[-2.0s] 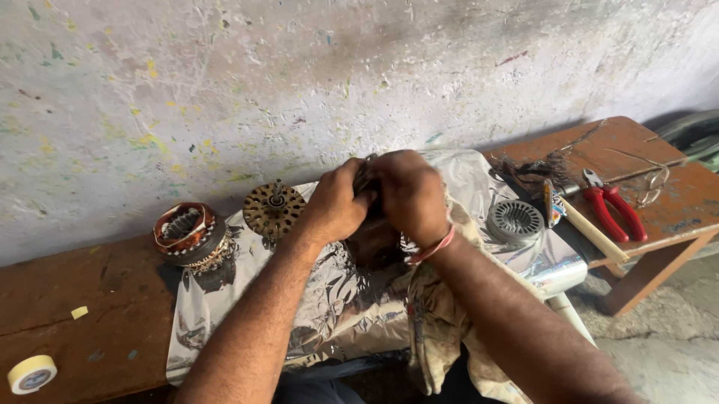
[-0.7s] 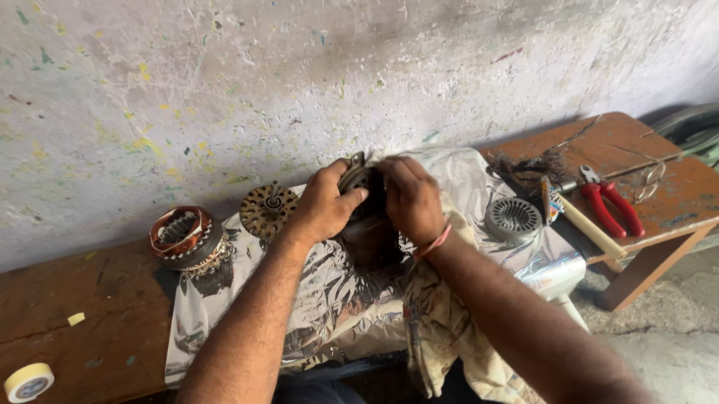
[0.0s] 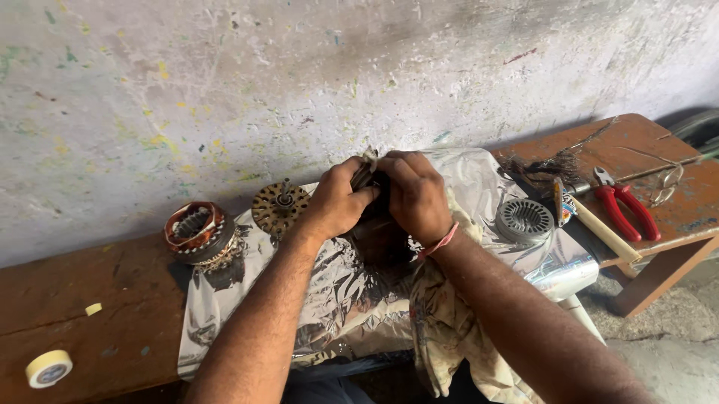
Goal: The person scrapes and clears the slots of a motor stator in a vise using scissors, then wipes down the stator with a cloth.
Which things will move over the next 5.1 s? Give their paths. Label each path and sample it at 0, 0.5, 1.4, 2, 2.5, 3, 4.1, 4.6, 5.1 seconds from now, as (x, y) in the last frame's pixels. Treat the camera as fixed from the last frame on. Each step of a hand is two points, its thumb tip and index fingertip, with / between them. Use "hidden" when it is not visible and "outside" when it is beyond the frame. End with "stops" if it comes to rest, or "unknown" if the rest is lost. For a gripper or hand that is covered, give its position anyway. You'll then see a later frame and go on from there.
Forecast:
left hand: (370, 190)/(369, 175) (370, 192)/(369, 179) (360, 191)/(368, 168) (391, 177)/(369, 156) (377, 192)/(377, 168) (375, 197)/(373, 173) (371, 189)/(360, 174) (372, 186)/(354, 176) (376, 202)/(358, 166)
right hand: (386, 178)/(373, 167) (386, 176)/(376, 163) (376, 181)/(362, 168) (401, 195)/(402, 182) (417, 192)/(424, 179) (418, 193)/(422, 188) (420, 195)/(421, 192) (423, 175)/(419, 167) (405, 166)/(396, 162)

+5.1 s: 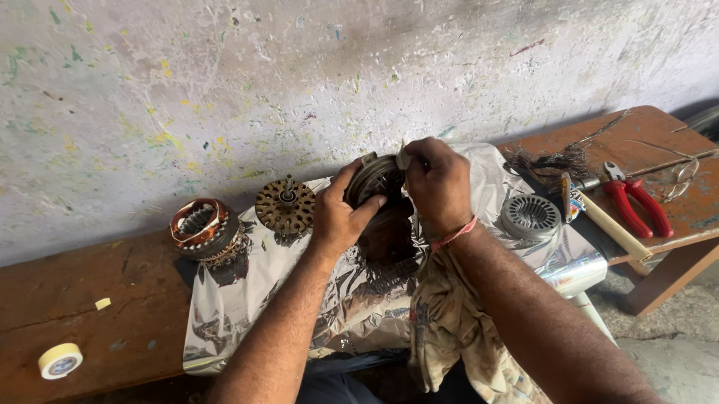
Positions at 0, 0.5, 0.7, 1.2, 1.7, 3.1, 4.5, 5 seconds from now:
dark slotted motor stator with mounting tab: (377, 184) (376, 181) (377, 182) (382, 183) (374, 182) (362, 191) (365, 186) (380, 178)
right hand: (415, 161)/(406, 156) (392, 157)/(390, 150) (366, 187)/(362, 181) (401, 153)/(405, 155) (391, 161)/(389, 159) (371, 176)/(367, 163) (378, 181)/(374, 164) (411, 162)/(411, 164)

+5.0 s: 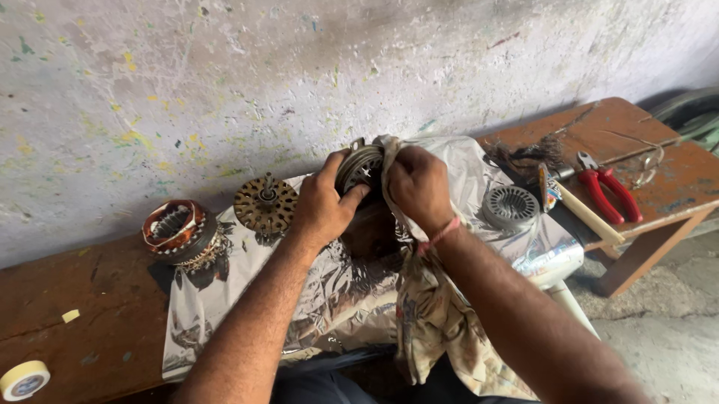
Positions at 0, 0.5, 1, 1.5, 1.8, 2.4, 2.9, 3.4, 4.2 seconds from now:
stained beige cloth: (440, 297) (454, 286) (452, 286) (452, 288) (452, 288) (442, 292) (448, 287) (448, 285) (451, 295)
left hand: (364, 189)/(347, 153) (366, 188)/(351, 153) (368, 187)/(352, 151) (366, 190)/(355, 154) (365, 190)/(351, 155) (362, 190)/(346, 155) (373, 172)/(354, 161) (365, 137)/(361, 160) (364, 173)/(357, 158)
right hand: (391, 157)/(392, 158) (366, 144)/(362, 134) (390, 153)/(391, 148) (383, 149)/(392, 148) (383, 151)/(390, 150) (386, 152)/(396, 157) (439, 188)/(433, 179) (451, 189)/(441, 179) (423, 202)/(420, 196)

